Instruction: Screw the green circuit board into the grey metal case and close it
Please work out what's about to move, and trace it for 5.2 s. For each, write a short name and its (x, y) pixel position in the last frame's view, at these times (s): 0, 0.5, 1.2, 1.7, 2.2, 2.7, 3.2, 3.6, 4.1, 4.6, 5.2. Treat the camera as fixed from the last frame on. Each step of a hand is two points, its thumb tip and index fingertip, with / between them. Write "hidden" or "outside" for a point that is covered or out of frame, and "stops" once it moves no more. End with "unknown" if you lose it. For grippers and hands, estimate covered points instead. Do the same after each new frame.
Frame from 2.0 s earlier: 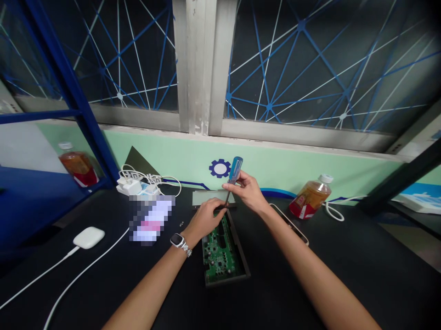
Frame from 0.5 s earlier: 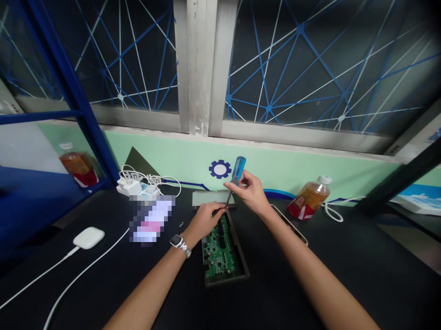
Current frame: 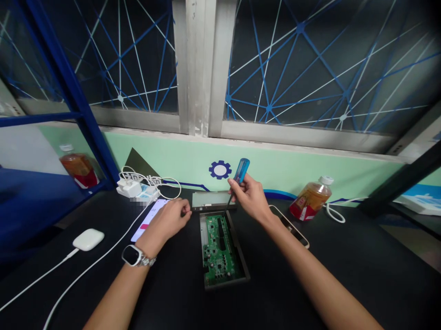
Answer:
blue-handled screwdriver: (238, 181) (243, 181) (251, 180) (253, 179) (251, 178) (250, 178) (251, 178) (245, 180) (241, 179) (228, 184) (220, 185)
grey metal case with green circuit board: (223, 250) (223, 250) (223, 250) (223, 250) (223, 250) (223, 250) (223, 250) (223, 250) (225, 251) (233, 257) (233, 257)
left hand: (191, 213)/(189, 216) (186, 219)/(186, 223) (206, 206)/(207, 208) (206, 207)/(207, 207) (206, 207)/(207, 206) (206, 205)/(207, 205) (210, 212)/(209, 203) (211, 215)/(212, 218) (207, 215)/(210, 217) (214, 218)/(217, 219) (220, 213)/(219, 211)
right hand: (231, 182)/(234, 185) (233, 182)/(238, 183) (242, 177)/(250, 179) (244, 176)/(251, 178) (242, 177)/(247, 178) (241, 177)/(247, 178) (242, 176)/(248, 178) (234, 182)/(240, 182) (232, 183)/(235, 182) (219, 192)/(223, 187) (212, 193)/(220, 193)

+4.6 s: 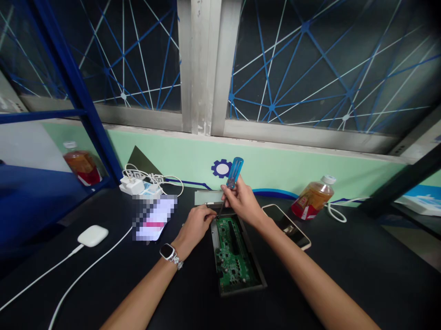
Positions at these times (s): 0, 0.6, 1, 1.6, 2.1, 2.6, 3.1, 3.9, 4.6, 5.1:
blue-handled screwdriver: (232, 182) (223, 182) (224, 182) (224, 183) (224, 183) (223, 182) (224, 182) (222, 183) stops
left hand: (216, 216)/(220, 216) (223, 211)/(221, 209) (222, 210)/(226, 208) (223, 210)/(221, 210) (225, 213)/(225, 205) (222, 211)/(224, 210) (224, 212)/(222, 210) (221, 210)/(226, 209) (222, 211)/(222, 211) (220, 210)/(226, 210)
right hand: (223, 190)/(226, 185) (215, 191)/(223, 191) (219, 198)/(214, 194) (215, 197)/(218, 197) (219, 199)/(221, 200) (217, 200)/(216, 193) (217, 198)/(224, 200) (217, 193)/(218, 193) (217, 187)/(227, 189) (221, 189)/(224, 190)

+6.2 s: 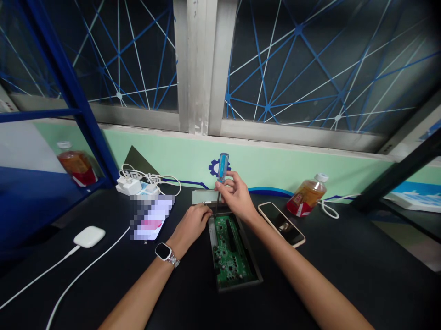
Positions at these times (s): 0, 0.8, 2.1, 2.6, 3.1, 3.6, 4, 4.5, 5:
blue-handled screwdriver: (221, 179) (271, 160) (248, 175) (258, 175) (257, 176) (256, 174) (256, 174) (255, 174) (252, 175)
grey metal case with green circuit board: (233, 251) (236, 259) (218, 242) stops
small screw: hidden hidden hidden (213, 201) (212, 202) (212, 203) (214, 205) (215, 208) (216, 210)
left hand: (210, 213)/(214, 217) (248, 245)/(244, 232) (184, 222)/(185, 223) (213, 200)/(210, 199) (212, 205)/(210, 205) (213, 206)/(211, 205) (216, 209)/(212, 207) (216, 211)/(215, 205) (216, 212)/(218, 206)
right hand: (219, 184)/(222, 178) (273, 158)/(269, 161) (248, 172)/(248, 177) (250, 172)/(257, 172) (250, 173)/(258, 175) (249, 173)/(255, 173) (248, 173)/(254, 174) (246, 174)/(252, 175) (244, 176)/(248, 176)

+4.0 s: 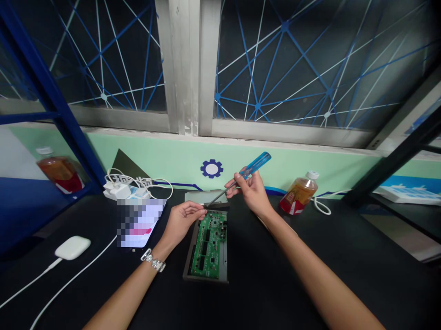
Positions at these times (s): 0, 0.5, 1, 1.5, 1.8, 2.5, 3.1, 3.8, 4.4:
blue-handled screwdriver: (245, 175) (243, 175) (240, 176) (239, 176) (238, 178) (234, 175) (225, 181) (216, 183) (220, 182)
grey metal case with green circuit board: (208, 246) (208, 246) (208, 246) (208, 246) (208, 246) (208, 246) (208, 255) stops
left hand: (205, 212)/(203, 209) (206, 214)/(205, 207) (206, 215)/(208, 209) (205, 216)/(208, 209) (205, 215)/(209, 209) (206, 216)/(210, 209) (200, 222)/(206, 216) (216, 212)/(216, 208) (218, 210)/(220, 211)
right hand: (236, 174)/(243, 175) (234, 176)/(241, 176) (232, 178)/(237, 178) (229, 181)/(233, 179) (229, 182)/(228, 183) (223, 186)/(218, 192) (218, 191)/(218, 202) (209, 194)/(213, 204) (213, 196)/(209, 192)

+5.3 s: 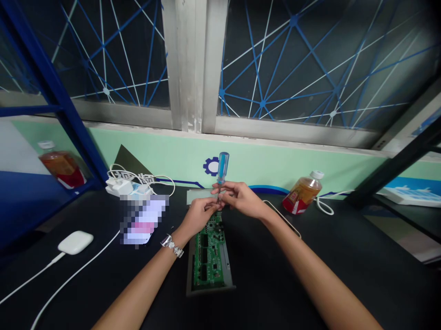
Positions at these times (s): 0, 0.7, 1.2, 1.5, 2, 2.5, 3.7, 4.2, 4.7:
blue-handled screwdriver: (221, 179) (223, 180) (221, 180) (222, 180) (221, 181) (226, 179) (230, 179) (243, 174) (239, 176)
left hand: (223, 205)/(225, 209) (223, 206)/(219, 206) (224, 208)/(222, 203) (222, 206)/(220, 206) (223, 206)/(226, 204) (222, 207)/(226, 205) (169, 231)/(171, 225) (198, 217)/(196, 217) (203, 216)/(203, 211)
right hand: (218, 196)/(212, 191) (215, 193)/(222, 192) (218, 195)/(218, 195) (215, 191)/(223, 195) (217, 190)/(221, 196) (222, 186)/(226, 186) (224, 186)/(229, 184) (233, 177)/(238, 176) (228, 181)/(234, 179)

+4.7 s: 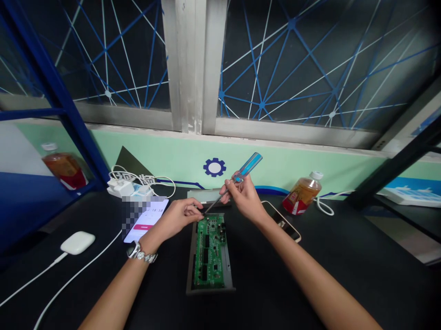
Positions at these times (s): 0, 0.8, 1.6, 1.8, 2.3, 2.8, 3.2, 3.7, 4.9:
blue-handled screwdriver: (238, 177) (225, 169) (205, 178) stops
left hand: (203, 217)/(203, 211) (207, 214)/(210, 211) (199, 212)/(201, 213) (202, 212)/(202, 209) (204, 208)/(208, 206) stops
right hand: (228, 181)/(234, 180) (215, 178)/(223, 177) (199, 187)/(204, 184) (198, 188)/(204, 184) (200, 195)/(196, 193) (196, 195)/(204, 197) (199, 195)/(196, 194) (197, 194)/(205, 194) (196, 193)/(203, 197)

